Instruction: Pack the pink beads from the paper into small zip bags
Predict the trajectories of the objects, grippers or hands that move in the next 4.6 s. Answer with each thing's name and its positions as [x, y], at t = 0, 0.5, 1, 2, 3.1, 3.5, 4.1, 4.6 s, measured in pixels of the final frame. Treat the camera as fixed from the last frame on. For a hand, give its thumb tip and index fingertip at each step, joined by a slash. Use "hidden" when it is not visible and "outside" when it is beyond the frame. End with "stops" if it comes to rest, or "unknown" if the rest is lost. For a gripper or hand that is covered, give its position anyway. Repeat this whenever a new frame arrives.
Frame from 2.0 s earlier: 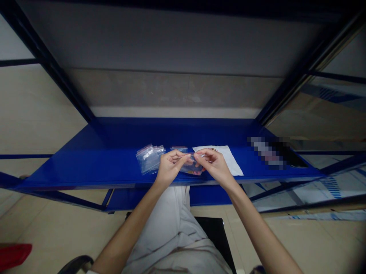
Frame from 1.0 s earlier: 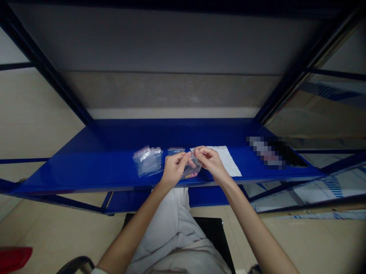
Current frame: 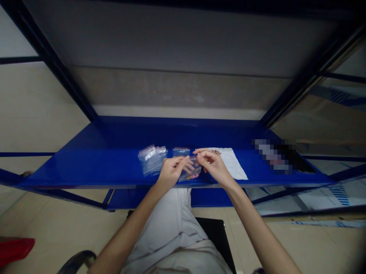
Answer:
small clear zip bag with beads: [190, 168] [189, 190] [184, 159] [180, 158] [184, 159] stops
small clear zip bag: hidden hidden hidden hidden [153, 161] [152, 160] [176, 170] [201, 185]
left hand: [192, 158]/[195, 166] [190, 183]/[195, 193] [184, 148]/[186, 152] [178, 159]/[176, 152] [146, 154]/[139, 150] [143, 153]/[139, 152] [170, 161]/[167, 162] [198, 174]/[190, 174]
right hand: [197, 156]/[198, 163] [191, 180]/[199, 183] [188, 149]/[189, 153] [186, 148]/[187, 141] [226, 158]/[222, 157] [225, 166]/[221, 163] [222, 165]/[221, 163] [224, 160]/[225, 160]

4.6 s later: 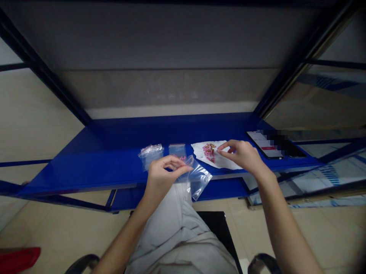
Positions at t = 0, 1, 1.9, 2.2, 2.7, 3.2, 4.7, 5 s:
small clear zip bag: [196, 177] [190, 191] [185, 190] [188, 194] [188, 174] [193, 158] [189, 163] [189, 163]
pink bead: [218, 150] hidden hidden hidden hidden hidden [201, 176] [194, 159]
left hand: [192, 166]/[185, 167] [194, 170]/[196, 173] [191, 170]/[182, 157] [195, 168]/[187, 159] [191, 163]/[193, 167] [199, 152]/[202, 148] [197, 169]/[195, 165] [200, 167]/[194, 165]
right hand: [217, 152]/[219, 152] [201, 179]/[196, 178] [195, 186]/[190, 185] [194, 184]/[190, 184] [198, 176]/[192, 177] [195, 172]/[191, 172] [203, 178]/[200, 177] [197, 160]/[195, 158]

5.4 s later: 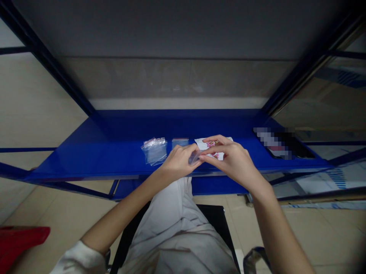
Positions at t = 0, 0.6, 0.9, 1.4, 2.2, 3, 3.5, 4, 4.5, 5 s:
small clear zip bag: [194, 158] [199, 165] [190, 158] [188, 151] [189, 155] [195, 159] [202, 165] [193, 157] [195, 158] [191, 156]
pink bead: [200, 156] hidden hidden hidden [185, 164] hidden hidden hidden hidden hidden
pink bead: hidden hidden hidden hidden [217, 153] [202, 155] hidden hidden hidden hidden
left hand: [204, 159]/[200, 157] [210, 157]/[215, 163] [200, 148]/[203, 154] [202, 152]/[197, 152] [199, 148]/[197, 151] [203, 156]/[202, 160] [217, 158]/[221, 165] [204, 152]/[201, 153] [205, 152]/[201, 154] [202, 158]/[198, 157]
right hand: [203, 156]/[201, 154] [206, 152]/[202, 157] [226, 145]/[224, 142] [221, 156]/[217, 155] [219, 154]/[218, 154] [205, 156]/[203, 155] [212, 153]/[208, 161] [223, 149]/[222, 148] [223, 153]/[222, 151] [223, 149]/[223, 149]

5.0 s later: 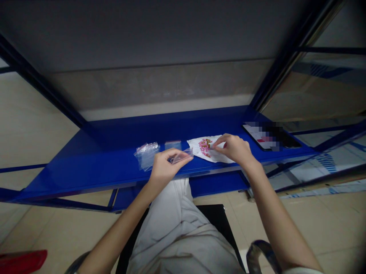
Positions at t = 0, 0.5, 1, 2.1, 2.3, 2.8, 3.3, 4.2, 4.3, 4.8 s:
small clear zip bag: [181, 158] [185, 163] [192, 167] [189, 159] [187, 158] [182, 154] [184, 159] [184, 161] [183, 162] [188, 161]
pink bead: [212, 147] [194, 157] hidden hidden hidden hidden hidden hidden hidden hidden
pink bead: hidden hidden hidden hidden hidden hidden [208, 148] [195, 155] [193, 156] hidden
left hand: [192, 158]/[188, 158] [195, 159]/[195, 161] [201, 162]/[201, 163] [198, 157]/[197, 156] [194, 153]/[193, 154] [191, 153]/[187, 153] [191, 159]/[187, 159] [191, 158]/[192, 157] [192, 158]/[194, 158] [198, 160]/[199, 156]
right hand: [214, 147]/[214, 147] [197, 158]/[196, 158] [200, 154]/[196, 160] [198, 152]/[196, 153] [206, 141]/[203, 138] [217, 151]/[214, 150] [209, 148]/[211, 148] [198, 156]/[196, 155] [196, 158]/[195, 157] [199, 151]/[196, 156]

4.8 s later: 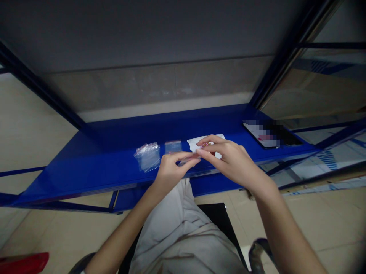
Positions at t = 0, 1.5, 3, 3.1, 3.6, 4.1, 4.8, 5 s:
small clear zip bag: [188, 161] [181, 156] [185, 159] [186, 161] [188, 163] [191, 164] [185, 162] [185, 161]
pink bead: hidden hidden [208, 145] [202, 149] [194, 156] hidden hidden hidden
left hand: [199, 160]/[200, 156] [185, 150]/[182, 146] [193, 161]/[191, 154] [194, 161]/[192, 155] [195, 159]/[196, 156] [199, 163]/[200, 159] [189, 153]/[194, 153] [191, 154]/[192, 151]
right hand: [200, 151]/[197, 157] [218, 152]/[215, 151] [210, 148]/[210, 147] [206, 150]/[206, 149] [199, 157]/[197, 155] [198, 165]/[197, 161] [216, 138]/[216, 138] [217, 144]/[213, 142]

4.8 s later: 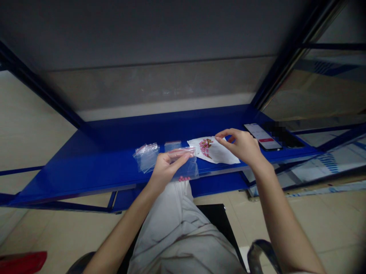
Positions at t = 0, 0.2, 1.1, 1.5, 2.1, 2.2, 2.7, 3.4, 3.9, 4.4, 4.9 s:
small clear zip bag: [185, 164] [185, 163] [186, 163] [185, 167] [192, 168] [193, 169] [194, 168] [192, 157] [190, 157] [192, 160] [192, 162]
small gold piece: hidden [210, 144] [210, 144] [199, 163] hidden hidden hidden [195, 171] [193, 168] [196, 170] [201, 170]
left hand: [190, 155]/[194, 154] [191, 156]/[192, 153] [197, 164]/[194, 162] [198, 165]/[195, 165] [199, 165]/[199, 168] [199, 165]/[201, 167] [194, 158]/[200, 161] [191, 156]/[192, 154] [185, 148]/[185, 150] [185, 148]/[184, 152] [183, 150]/[183, 157]
right hand: [217, 139]/[217, 139] [217, 145]/[214, 143] [211, 146]/[212, 145] [201, 166]/[199, 164] [200, 169]/[196, 163] [201, 172]/[198, 164] [200, 168]/[198, 163] [197, 151]/[195, 143] [192, 148]/[189, 148] stops

